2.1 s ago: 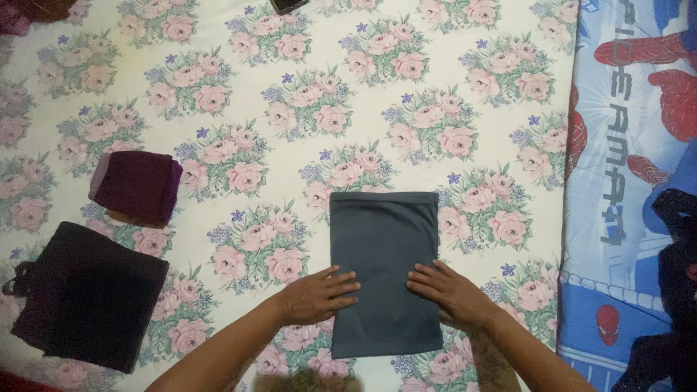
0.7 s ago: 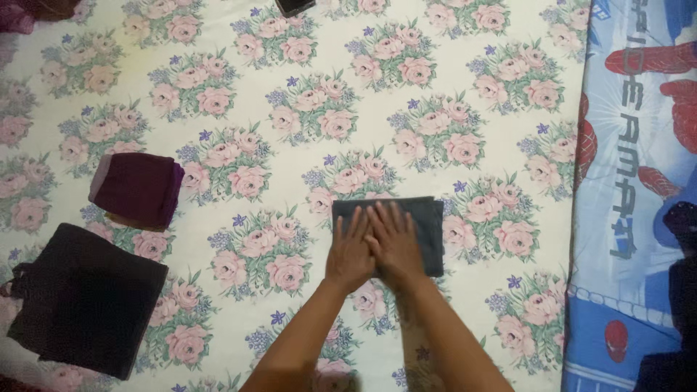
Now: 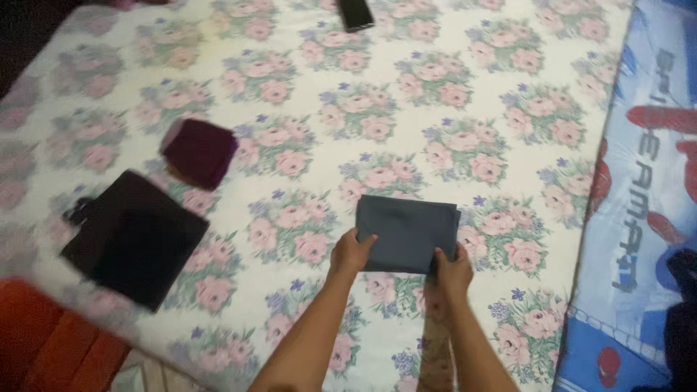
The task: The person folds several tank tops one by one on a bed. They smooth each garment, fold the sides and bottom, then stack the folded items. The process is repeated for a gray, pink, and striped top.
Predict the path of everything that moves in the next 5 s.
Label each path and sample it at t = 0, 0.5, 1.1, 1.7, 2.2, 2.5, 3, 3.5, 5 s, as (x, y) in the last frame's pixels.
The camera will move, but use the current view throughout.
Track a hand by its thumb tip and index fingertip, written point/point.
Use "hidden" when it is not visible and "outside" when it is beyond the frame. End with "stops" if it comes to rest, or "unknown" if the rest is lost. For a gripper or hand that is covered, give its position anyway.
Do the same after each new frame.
gray folded top: (406, 235) (296, 252) (238, 240) (238, 240) (238, 240) (238, 240) (238, 240) (240, 259) (151, 245)
small black folded garment: (143, 258) (143, 258) (143, 258) (147, 239) (275, 158) (304, 128) (296, 115) stops
left hand: (373, 238)/(360, 235) (278, 280)/(268, 255) (159, 282)/(142, 286) (145, 263)/(151, 263) (261, 184)/(258, 176) (285, 148)/(278, 138) (244, 204)/(240, 191) (232, 284)/(230, 281) (222, 309)/(214, 299)
right hand: (438, 249)/(451, 242) (350, 231)/(344, 218) (199, 214)/(199, 197) (183, 226)/(191, 216) (295, 159)/(302, 150) (325, 134)/(331, 122) (318, 159)/(328, 150) (285, 242)/(294, 236) (252, 246)/(257, 241)

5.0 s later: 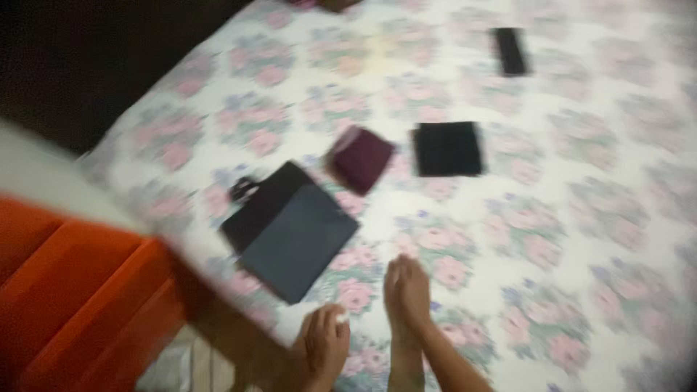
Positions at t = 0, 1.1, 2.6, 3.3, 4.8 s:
gray folded top: (300, 242) (300, 242) (300, 242) (300, 242) (277, 229)
pink tank top: hidden outside (547, 377) (532, 370) (463, 326)
left hand: (345, 322)/(338, 309) outside (455, 298)/(455, 298) (506, 374)/(505, 370) (270, 274)/(270, 280)
right hand: (391, 271)/(395, 267) outside outside (514, 389)/(521, 371) (318, 226)/(324, 230)

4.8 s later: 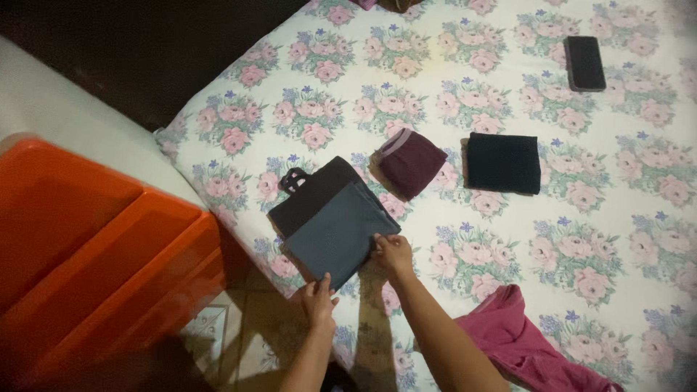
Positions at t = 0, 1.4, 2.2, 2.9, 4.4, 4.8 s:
gray folded top: (342, 235) (589, 266) (619, 261) (619, 261) (507, 145) (496, 149)
small black folded garment: (503, 163) (503, 163) (511, 183) (565, 260) (499, 145) (497, 145)
left hand: (328, 276)/(326, 280) (532, 266)/(518, 243) (508, 184)/(502, 179) (547, 264)/(528, 233) (492, 157)/(463, 148) (509, 255)/(495, 253)
right hand: (377, 235)/(383, 240) (597, 309)/(600, 304) (544, 199)/(542, 199) (594, 297)/(609, 294) (530, 173)/(559, 150) (546, 255)/(551, 243)

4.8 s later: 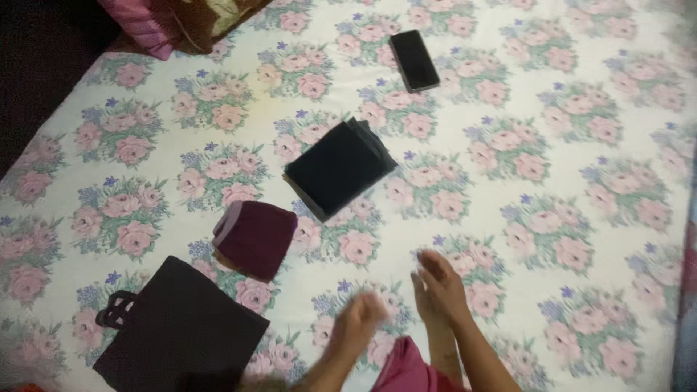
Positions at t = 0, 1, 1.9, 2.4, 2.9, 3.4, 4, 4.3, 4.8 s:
pink tank top: (408, 371) (407, 356) (430, 367) (465, 357) (460, 350) (459, 353) (470, 358) (458, 375) (459, 378)
left hand: (378, 301)/(372, 295) outside outside outside outside outside outside outside outside
right hand: (422, 274)/(424, 256) outside outside outside outside outside outside outside outside

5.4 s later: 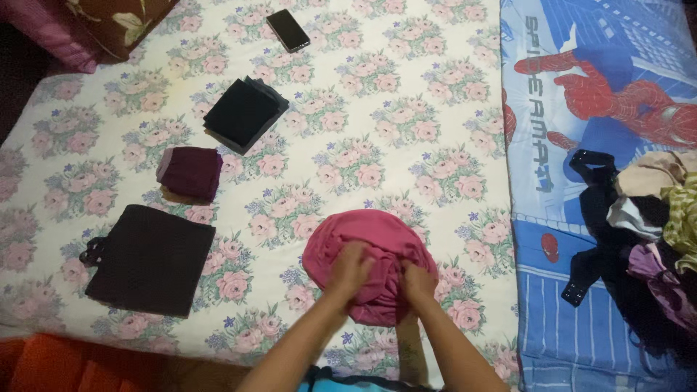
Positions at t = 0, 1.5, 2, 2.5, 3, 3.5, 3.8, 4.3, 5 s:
pink tank top: (370, 265) (372, 251) (386, 206) (382, 210) (376, 207) (405, 177) (422, 158) (414, 170) (409, 136)
left hand: (373, 259)/(367, 250) (336, 251)/(335, 245) (359, 163)/(349, 139) (356, 269)/(362, 255) (264, 186)/(272, 181) (235, 124)/(249, 121) (240, 93)/(242, 87) (223, 102)/(223, 99) (171, 93)/(190, 82)
right hand: (398, 268)/(401, 263) (422, 258)/(421, 253) (438, 180)/(452, 168) (382, 288)/(385, 269) (484, 229)/(487, 224) (536, 170)/(534, 160) (614, 140)/(611, 127) (619, 137)/(615, 136) (660, 100)/(651, 101)

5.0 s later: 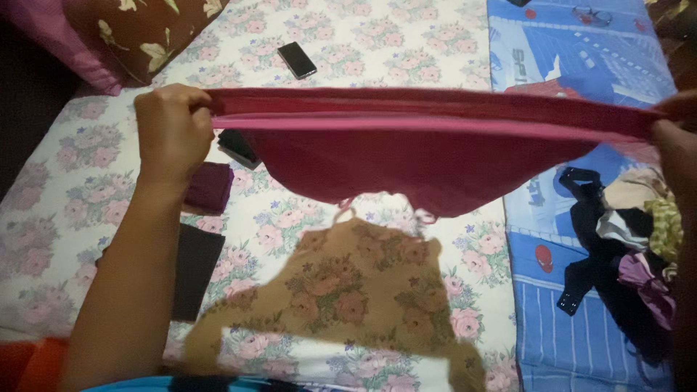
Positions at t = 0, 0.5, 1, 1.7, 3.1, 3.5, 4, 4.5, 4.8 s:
pink tank top: (412, 152) (422, 159) (413, 175) (386, 182) (368, 255) (370, 250) (372, 236) stops
left hand: (201, 109)/(219, 100) (221, 105)/(223, 101) (228, 127)/(257, 111) (262, 210)/(268, 204) (301, 216)/(300, 199) (309, 202)/(303, 198) (325, 212)/(329, 213) (309, 196)/(304, 176) (356, 225)/(360, 209)
right hand: (639, 125)/(631, 127) (621, 121)/(612, 116) (607, 103)/(611, 99) (513, 224)/(508, 224) (448, 239)/(452, 228) (438, 212)/(442, 210) (425, 206)/(433, 192) (423, 209)/(436, 190) (366, 220)/(365, 203)

